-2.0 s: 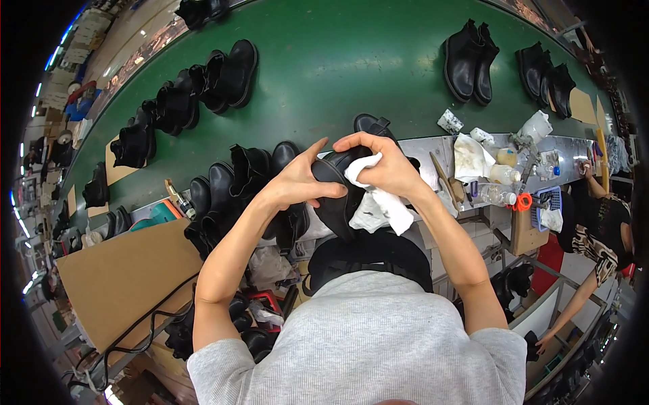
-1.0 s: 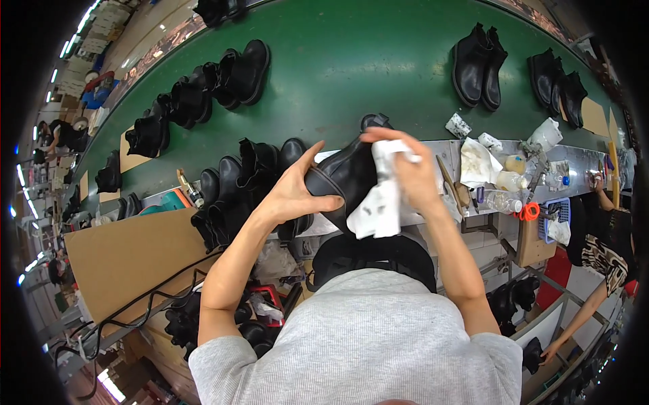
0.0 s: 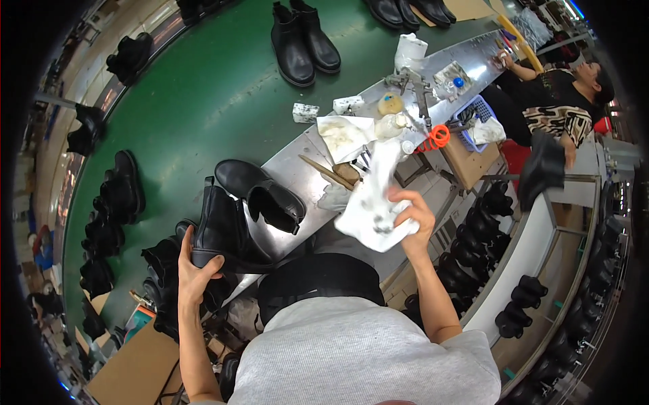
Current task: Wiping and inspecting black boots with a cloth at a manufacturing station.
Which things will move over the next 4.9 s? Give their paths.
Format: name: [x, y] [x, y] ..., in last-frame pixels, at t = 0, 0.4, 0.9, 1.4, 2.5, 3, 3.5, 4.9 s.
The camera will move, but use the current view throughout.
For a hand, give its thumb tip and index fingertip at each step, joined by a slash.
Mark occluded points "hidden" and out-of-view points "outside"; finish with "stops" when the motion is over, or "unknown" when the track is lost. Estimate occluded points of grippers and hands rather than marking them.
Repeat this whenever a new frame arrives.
black ankle boot: [223, 235] [226, 234] [227, 231] [223, 236] [219, 254] stops
white wiping cloth: [373, 206] [411, 183] [405, 206] [428, 170] [244, 236] [240, 244] [236, 239] [237, 238]
clear plastic bottle: [398, 150] [395, 155] [450, 155] [414, 142] [337, 174] stops
right hand: [384, 221]/[387, 219] [413, 150]/[403, 140] [407, 189]/[433, 172] [423, 140]/[418, 142] [215, 242]/[206, 229] [212, 247]/[201, 234] [209, 241]/[201, 230] [210, 239]/[203, 226]

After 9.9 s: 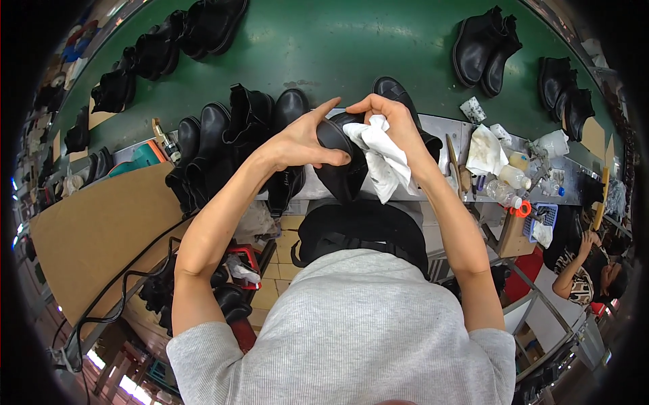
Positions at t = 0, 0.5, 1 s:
white wiping cloth: [382, 156] [390, 161] [395, 163]

